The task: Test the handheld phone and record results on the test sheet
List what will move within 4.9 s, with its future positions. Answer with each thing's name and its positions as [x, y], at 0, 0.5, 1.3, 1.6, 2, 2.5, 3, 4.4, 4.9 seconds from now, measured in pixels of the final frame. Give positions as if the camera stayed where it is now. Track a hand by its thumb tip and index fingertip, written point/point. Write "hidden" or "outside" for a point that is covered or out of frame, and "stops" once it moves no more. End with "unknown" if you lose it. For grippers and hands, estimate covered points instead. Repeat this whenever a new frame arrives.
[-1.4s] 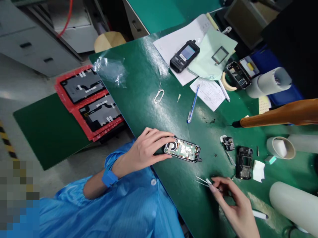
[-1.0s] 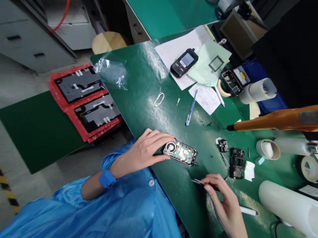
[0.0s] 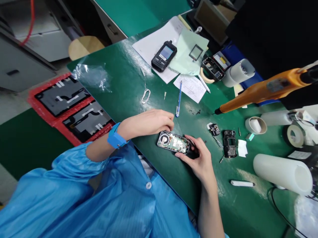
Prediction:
metal tweezers: [194, 145] [193, 145] [178, 148] [177, 149] [179, 149] [181, 144] [186, 143] [188, 141] [203, 148]
left hand: [167, 126]/[167, 132] [165, 126]/[164, 130] [161, 143]/[168, 132] [161, 143]/[168, 131] [162, 144]/[167, 132] [162, 143]/[161, 140] [162, 143]/[164, 140] [161, 143]/[161, 140] [162, 145]/[167, 133]
right hand: [176, 152]/[182, 136] [176, 152]/[182, 138] [171, 146]/[174, 149] [169, 145]/[172, 149] [171, 143]/[173, 149] [174, 137]/[176, 144] [178, 138]/[181, 142] [180, 134]/[182, 140] [202, 146]/[199, 150]

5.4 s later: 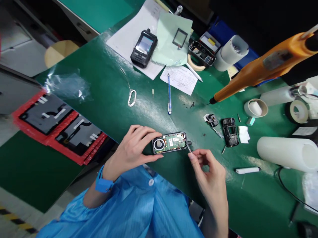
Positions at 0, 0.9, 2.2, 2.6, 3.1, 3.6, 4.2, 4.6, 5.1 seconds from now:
opened phone with exposed circuit board: [170, 143] [172, 150] stops
left hand: [162, 150]/[161, 136] [177, 139]/[180, 136] [178, 141]/[182, 138] [178, 142]/[181, 138] [178, 141]/[181, 139] [179, 142]/[183, 137] stops
right hand: [191, 151]/[191, 157] [189, 144]/[191, 151] [190, 145]/[192, 156] [191, 147]/[193, 160] [191, 146]/[194, 156] [192, 148]/[193, 157] [188, 148]/[188, 152] [186, 145]/[189, 152] [186, 145]/[190, 154]

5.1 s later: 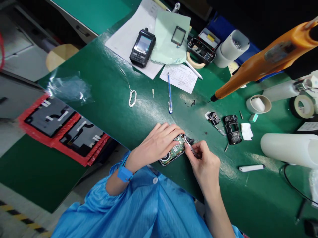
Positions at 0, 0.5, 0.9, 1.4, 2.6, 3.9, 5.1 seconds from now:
metal tweezers: [193, 151] [194, 150] [206, 151] [190, 155] [184, 156] [186, 156] [180, 157]
left hand: [179, 140]/[183, 135] [179, 140]/[183, 135] [169, 133]/[179, 130] [162, 147]/[168, 139] [161, 153]/[165, 147] [161, 151]/[165, 143] [162, 153]/[165, 142]
right hand: [187, 143]/[192, 153] [189, 143]/[195, 155] [203, 149]/[200, 150] [185, 152]/[184, 154] [178, 153]/[180, 155] [183, 154]/[183, 156] [173, 156]/[176, 162]

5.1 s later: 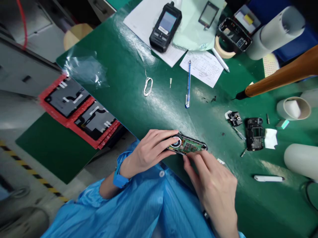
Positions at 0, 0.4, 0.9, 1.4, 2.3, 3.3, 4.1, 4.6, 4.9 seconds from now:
left hand: [174, 150]/[180, 139] [174, 150]/[181, 139] [173, 149]/[180, 139] [174, 149]/[180, 141] [173, 148]/[180, 143] [172, 148]/[177, 147] [173, 148]/[177, 147] [173, 148]/[176, 149] [174, 148]/[177, 144]

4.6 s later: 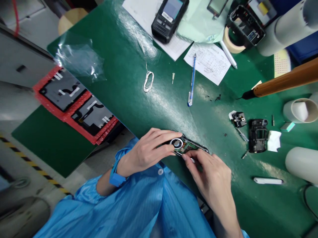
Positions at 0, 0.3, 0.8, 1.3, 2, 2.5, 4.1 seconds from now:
metal tweezers: [193, 160] [198, 162] [196, 155] [196, 157] [198, 157] [201, 155] [202, 153]
left hand: [173, 149]/[176, 149] [174, 148]/[178, 144] [175, 149]/[181, 138] [174, 149]/[180, 140] [173, 149]/[179, 140] [173, 148]/[179, 141] [169, 145]/[185, 148]
right hand: [187, 154]/[187, 159] [192, 160]/[191, 159] [195, 155]/[194, 157] [194, 155]/[194, 159] [193, 152]/[194, 157] [192, 150]/[194, 154] [196, 149]/[198, 152]

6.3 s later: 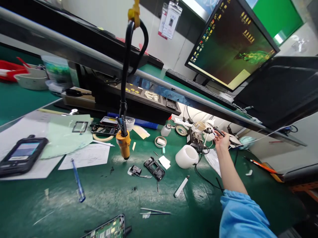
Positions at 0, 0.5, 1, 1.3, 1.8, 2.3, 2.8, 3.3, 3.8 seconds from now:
black soldering iron: [220, 133] [212, 134] [177, 160] [140, 204] [132, 216] [128, 220] stops
right hand: [222, 126]/[219, 127] [215, 131]/[211, 131] [189, 170]/[183, 161] [135, 212]/[140, 194] [130, 211]/[130, 216] [123, 214]/[125, 220] [122, 217]/[125, 221] [125, 217]/[125, 222] [122, 220]/[125, 223]

